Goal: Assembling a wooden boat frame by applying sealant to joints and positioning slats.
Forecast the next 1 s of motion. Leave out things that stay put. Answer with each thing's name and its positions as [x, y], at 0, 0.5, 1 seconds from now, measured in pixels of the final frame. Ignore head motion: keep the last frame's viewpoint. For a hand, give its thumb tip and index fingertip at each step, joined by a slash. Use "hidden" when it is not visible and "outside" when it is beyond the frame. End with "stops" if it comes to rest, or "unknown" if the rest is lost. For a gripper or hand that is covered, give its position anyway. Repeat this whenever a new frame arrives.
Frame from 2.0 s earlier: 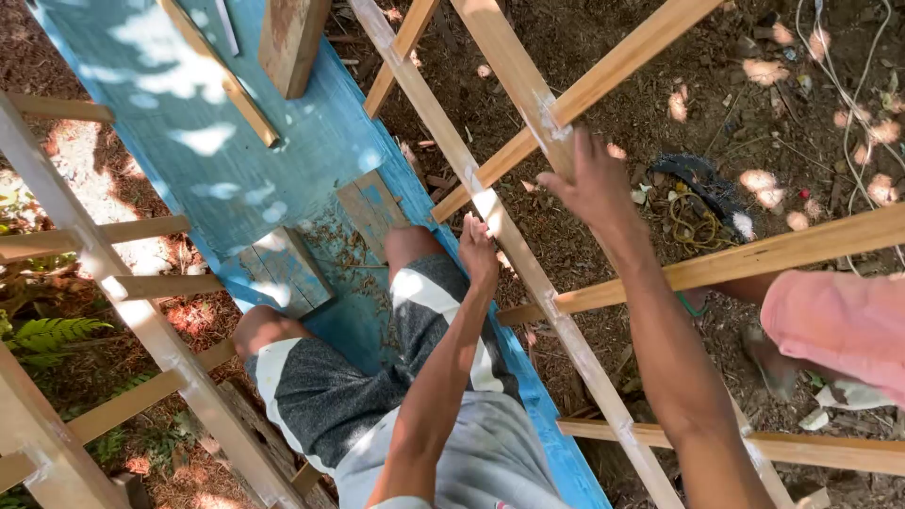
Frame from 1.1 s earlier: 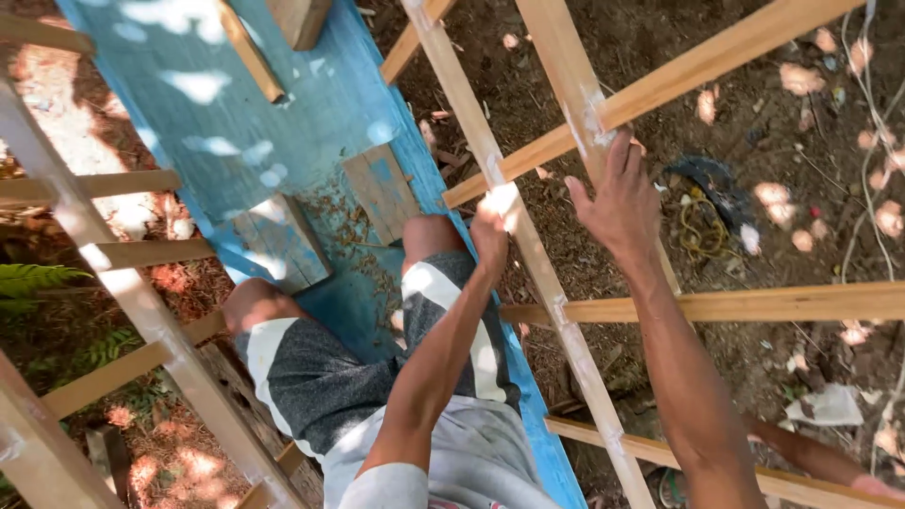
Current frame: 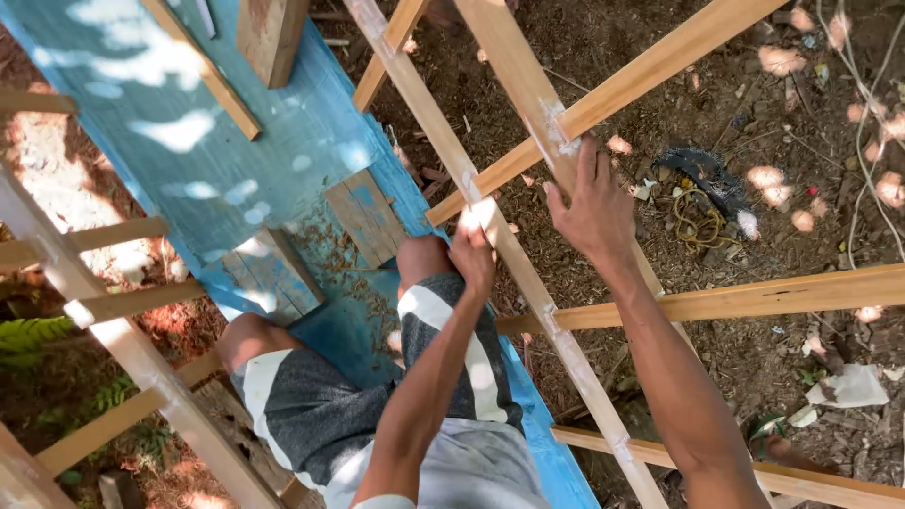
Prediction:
left hand: [474, 224]/[475, 225] [477, 227]/[482, 224] [488, 233]/[492, 239]

